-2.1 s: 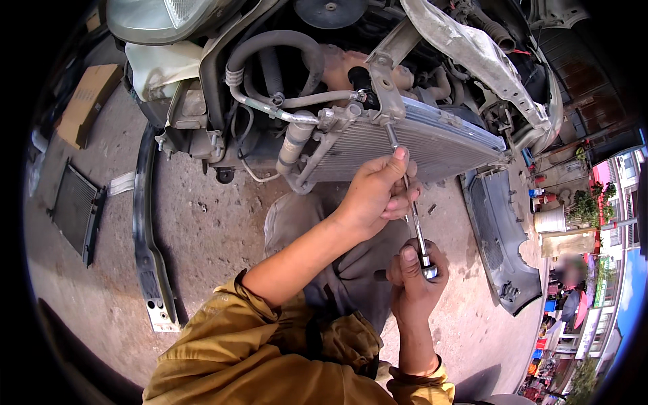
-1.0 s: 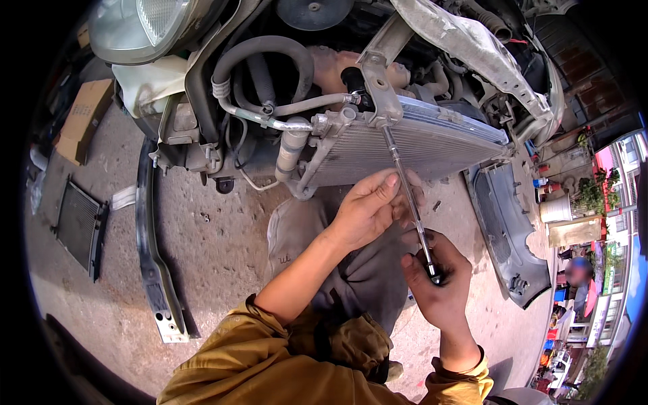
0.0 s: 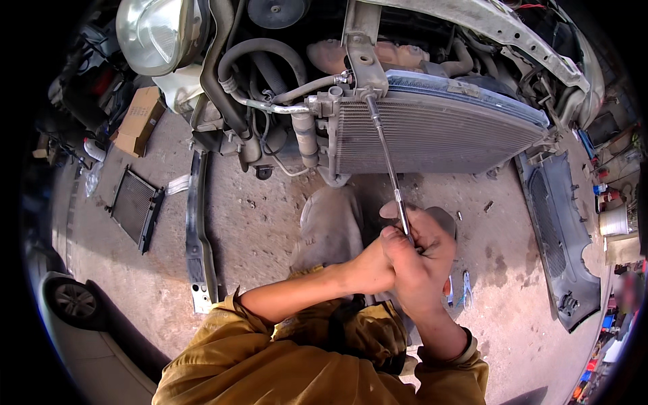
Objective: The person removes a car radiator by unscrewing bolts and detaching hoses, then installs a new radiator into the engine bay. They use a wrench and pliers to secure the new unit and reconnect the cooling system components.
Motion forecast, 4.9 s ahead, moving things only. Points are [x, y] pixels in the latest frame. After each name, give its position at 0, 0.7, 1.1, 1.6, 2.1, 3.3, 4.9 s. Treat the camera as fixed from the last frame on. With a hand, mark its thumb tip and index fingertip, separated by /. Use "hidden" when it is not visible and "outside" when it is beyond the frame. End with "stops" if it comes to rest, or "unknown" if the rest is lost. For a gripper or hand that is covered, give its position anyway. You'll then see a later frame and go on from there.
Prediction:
ratchet wrench with long extension and socket: [397, 192] [394, 189] [393, 192] [383, 189] [442, 202] [563, 147] [557, 137]
left hand: [418, 271]/[425, 256] [475, 274]/[490, 247] [466, 268]/[481, 253] [452, 263]/[471, 237] [484, 210]/[494, 180] [531, 133]/[529, 104] [542, 106]/[533, 102]
right hand: [391, 233]/[389, 212] [404, 229]/[410, 203] [395, 239]/[401, 203] [377, 239]/[393, 207] [437, 249]/[453, 233] [564, 160]/[566, 161] [568, 153]/[563, 156]

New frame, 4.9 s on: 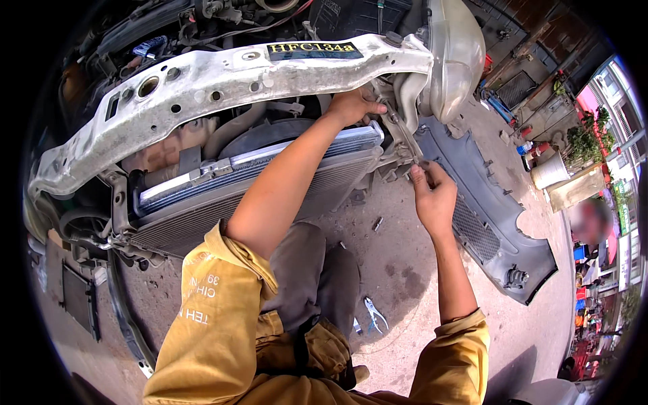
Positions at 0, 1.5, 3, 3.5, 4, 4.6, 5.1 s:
ratchet wrench with long extension and socket: [408, 145] [407, 154] [406, 161] [402, 154] [406, 160] [388, 156] [386, 151]
left hand: [384, 110]/[373, 109] [418, 218]/[419, 188] [449, 221]/[448, 207] [417, 215]/[418, 203] [462, 211]/[467, 205] [423, 186]/[419, 178] [415, 185]/[411, 176]
right hand: [422, 165]/[414, 172] [408, 170]/[413, 182] [414, 183]/[412, 170] [410, 174]/[402, 166] [414, 192]/[418, 175] [387, 184]/[389, 183] [387, 177]/[388, 177]

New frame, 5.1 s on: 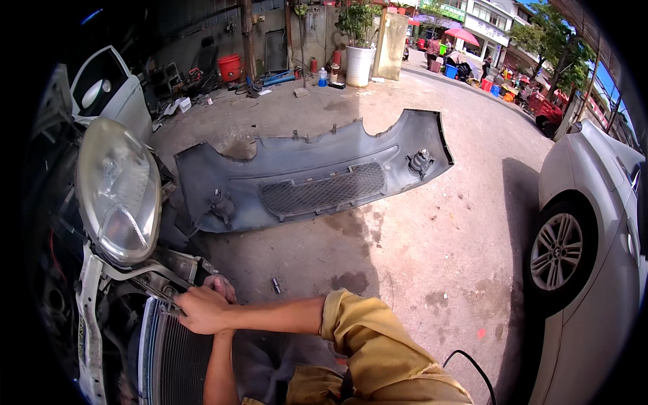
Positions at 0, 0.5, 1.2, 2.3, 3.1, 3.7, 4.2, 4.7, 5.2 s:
ratchet wrench with long extension and socket: [170, 297] [181, 294] [228, 321] [232, 299] [234, 312] [231, 310] [236, 302] [232, 308] [221, 315]
left hand: [215, 279]/[212, 272] [197, 308]/[195, 292] [203, 309]/[216, 311] [208, 293]/[224, 294] [196, 295]/[212, 300] [224, 302]/[239, 308] [212, 299]/[230, 310] [209, 299]/[227, 307] [200, 299]/[219, 304]
right hand: [185, 315]/[188, 309] [194, 313]/[196, 302] [250, 340]/[247, 331] [275, 320]/[267, 317] [272, 314]/[254, 296] [248, 362]/[263, 342] [278, 289]/[277, 291] [266, 261]/[282, 273] [250, 309]/[260, 287]

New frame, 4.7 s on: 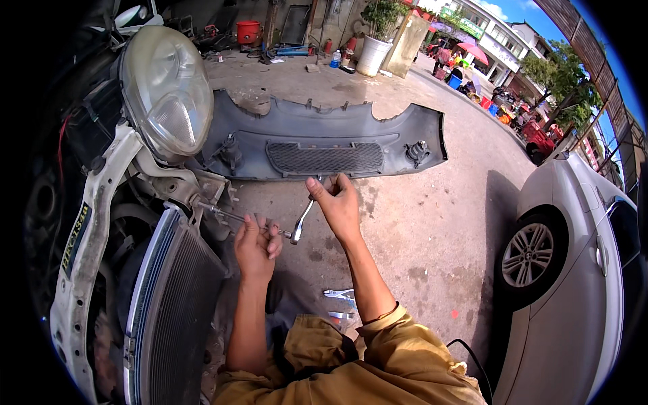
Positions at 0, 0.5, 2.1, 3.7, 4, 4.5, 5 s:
ratchet wrench with long extension and socket: [265, 227] [255, 232] [265, 224] [259, 217] [260, 213] [262, 218] [259, 219]
left hand: [243, 215]/[260, 226] [231, 216]/[248, 224] [241, 210]/[260, 221] [189, 258]/[173, 247] [188, 258]/[172, 247] [189, 258]/[174, 247] [203, 266]/[187, 253]
right hand: [312, 183]/[322, 198] [295, 222]/[306, 204] [294, 243]/[295, 226] [284, 232]/[282, 234] [283, 232]/[282, 234] [280, 234]/[280, 235] [273, 239]/[275, 230]

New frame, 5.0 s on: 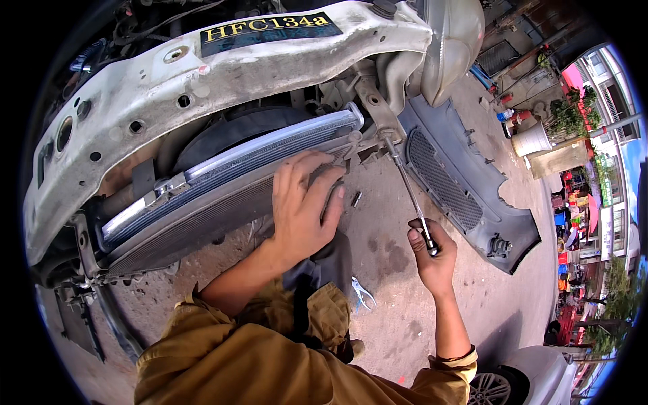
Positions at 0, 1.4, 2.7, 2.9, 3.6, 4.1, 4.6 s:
ratchet wrench with long extension and socket: [414, 202] [414, 195] [406, 178] [389, 191] [363, 281] [369, 281] [372, 281]
left hand: [340, 193]/[343, 170] [455, 249]/[459, 237] [317, 184]/[315, 161] [308, 185]/[303, 154] [241, 198]/[221, 173] [163, 194]/[156, 176] [152, 189]/[144, 164]
right hand: [410, 229]/[415, 223] [418, 233]/[417, 214] [415, 210]/[418, 203] [398, 222]/[399, 214] [385, 282]/[382, 277] [376, 272]/[369, 275] [365, 280]/[361, 284]

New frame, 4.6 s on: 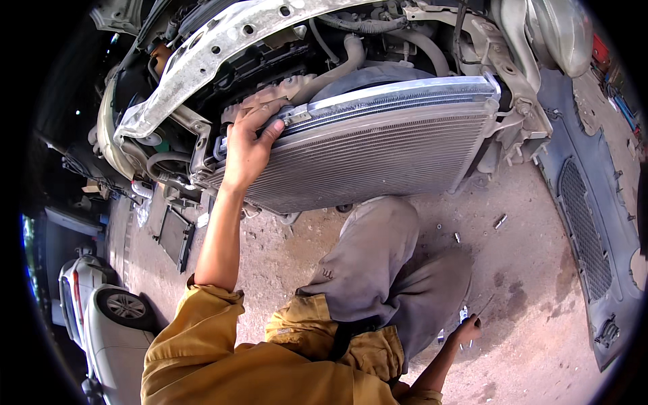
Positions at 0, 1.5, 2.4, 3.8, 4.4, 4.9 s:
ratchet wrench with long extension and socket: [480, 312] [477, 271] [476, 264] [398, 176] stops
left hand: [280, 123]/[278, 103] [292, 132]/[274, 115] [287, 142]/[281, 139] [267, 180]/[250, 162] [264, 187]/[264, 164] [269, 187]/[273, 168]
right hand: [476, 314]/[470, 318] [464, 280]/[483, 280] [469, 283]/[483, 280] [356, 361]/[366, 357] [356, 379]/[365, 375] [391, 130]/[368, 111]

